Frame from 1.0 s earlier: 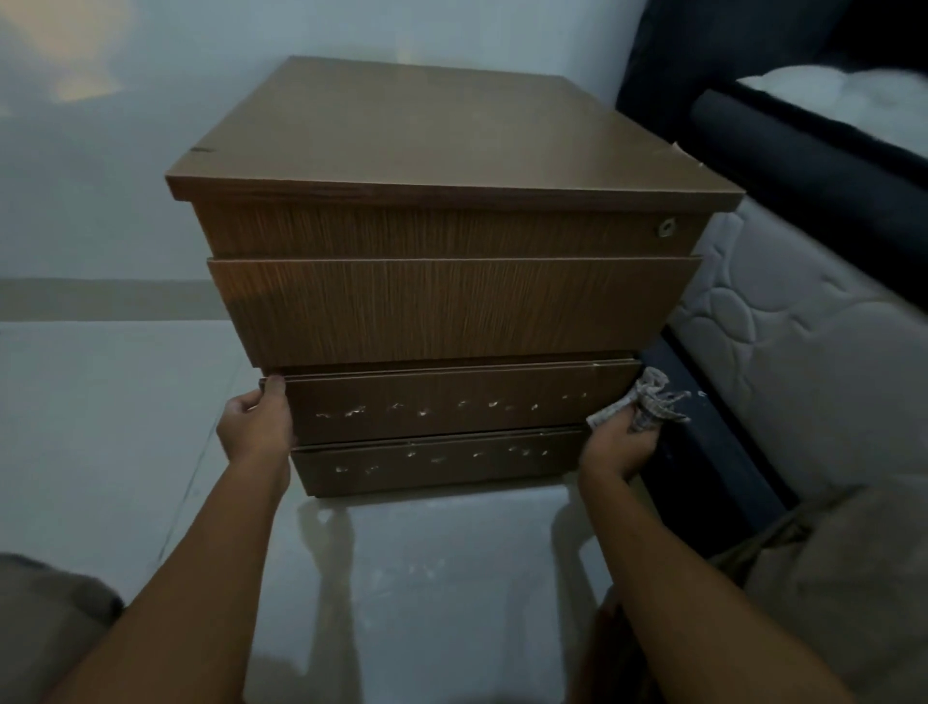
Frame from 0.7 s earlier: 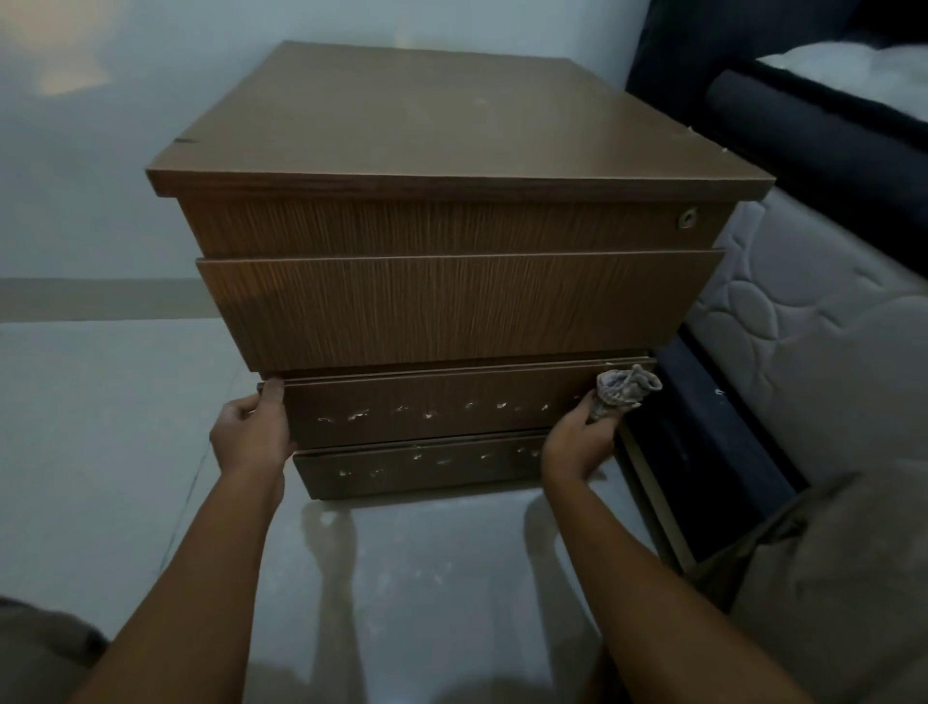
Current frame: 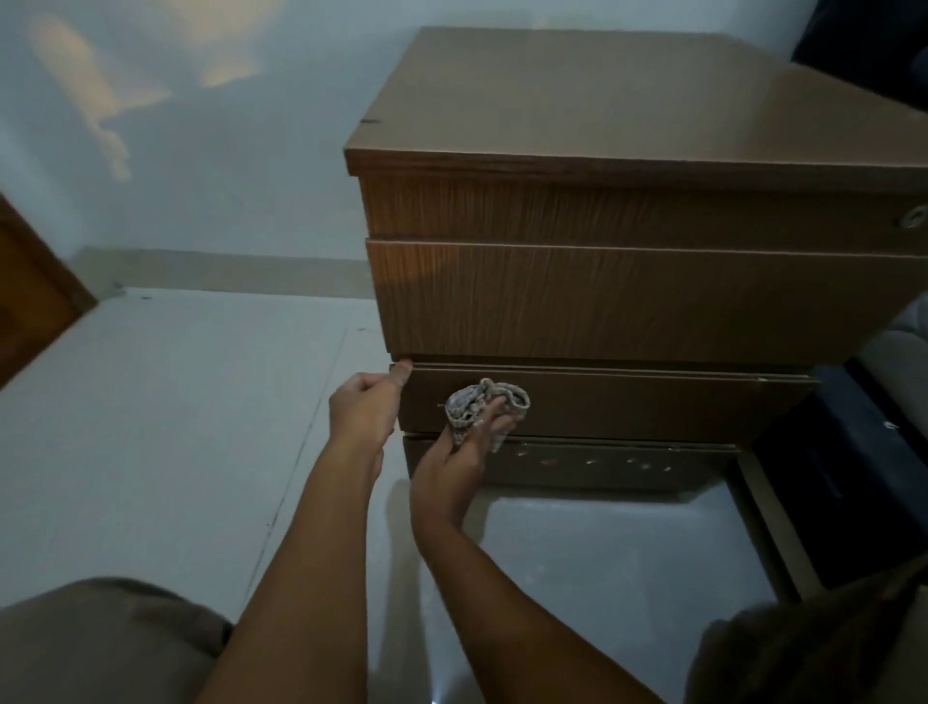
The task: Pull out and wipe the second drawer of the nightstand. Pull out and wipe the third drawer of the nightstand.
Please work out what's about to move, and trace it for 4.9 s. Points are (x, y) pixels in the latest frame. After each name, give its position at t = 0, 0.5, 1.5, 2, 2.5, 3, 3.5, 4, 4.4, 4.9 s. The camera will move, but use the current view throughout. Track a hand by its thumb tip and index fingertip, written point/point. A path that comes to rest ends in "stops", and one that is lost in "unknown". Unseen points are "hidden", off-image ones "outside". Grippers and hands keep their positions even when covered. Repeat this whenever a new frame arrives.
checkered cloth: (483, 409) (387, 468) (474, 488) (555, 488) (737, 471) (735, 471) (671, 463) (540, 469) (419, 467) (418, 453)
brown wooden drawer: (573, 466) (573, 466) (573, 466) (575, 464) (569, 477) (571, 492) (571, 492) (562, 489) (570, 492) (580, 491)
left hand: (405, 357)/(401, 379) (400, 358)/(403, 380) (381, 412)/(403, 419) (416, 434)/(412, 433) (411, 443)/(403, 445) (412, 457)/(402, 458) (411, 456)/(402, 458) (400, 459)/(402, 459) (371, 470)/(406, 468) (372, 476)/(408, 468)
right hand: (449, 422)/(502, 393) (382, 472)/(377, 456) (475, 487)/(463, 484) (555, 486)/(549, 479) (723, 484)/(727, 478) (746, 505)/(748, 470) (688, 485)/(675, 474) (562, 497)/(556, 458) (436, 487)/(431, 449) (422, 456)/(409, 436)

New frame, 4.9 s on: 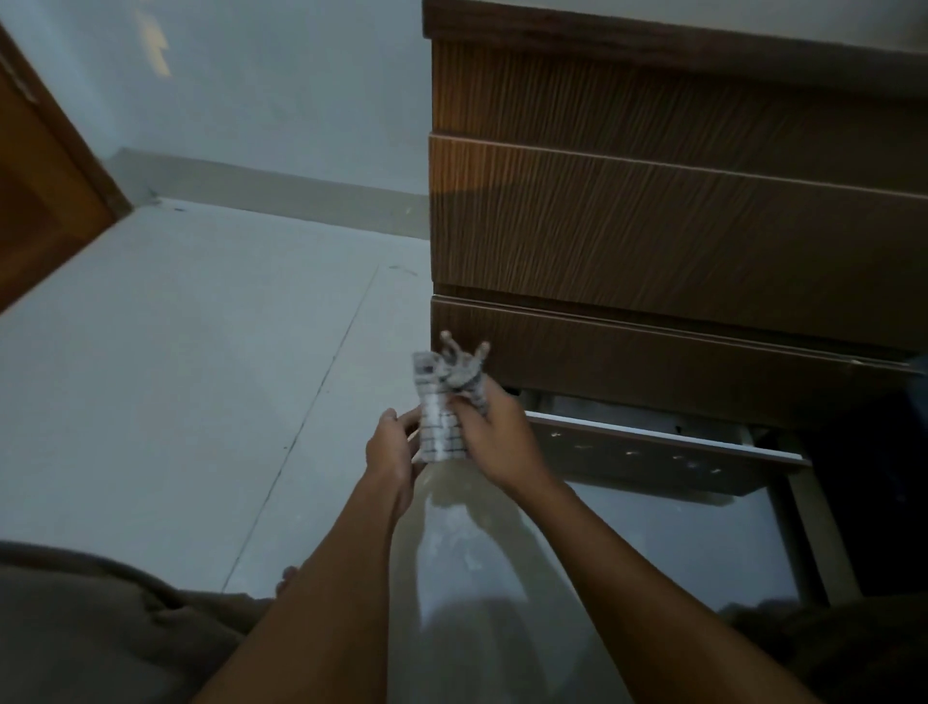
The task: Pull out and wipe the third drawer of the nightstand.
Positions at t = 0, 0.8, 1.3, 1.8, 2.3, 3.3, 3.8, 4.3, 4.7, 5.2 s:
checkered cloth: (448, 395) (557, 462) (789, 507) (732, 454) (583, 433) (437, 464) (426, 454) (480, 439) (539, 376) outside
brown wooden drawer: (616, 457) (607, 430) stops
left hand: (396, 413)/(434, 410) (441, 381)/(444, 385) (448, 377)/(448, 386) (443, 380)/(441, 383) (440, 379)/(435, 385) (441, 374)/(439, 383) (441, 373)/(436, 383) (444, 401)/(444, 419) (511, 358)/(514, 357) outside
right hand: (452, 398)/(440, 375) (555, 458)/(557, 452) (766, 504)/(780, 506) (702, 461)/(708, 460) (552, 439)/(567, 437) (428, 470)/(421, 475) (424, 446)/(413, 448) (488, 436)/(475, 430) (559, 360)/(534, 349) outside

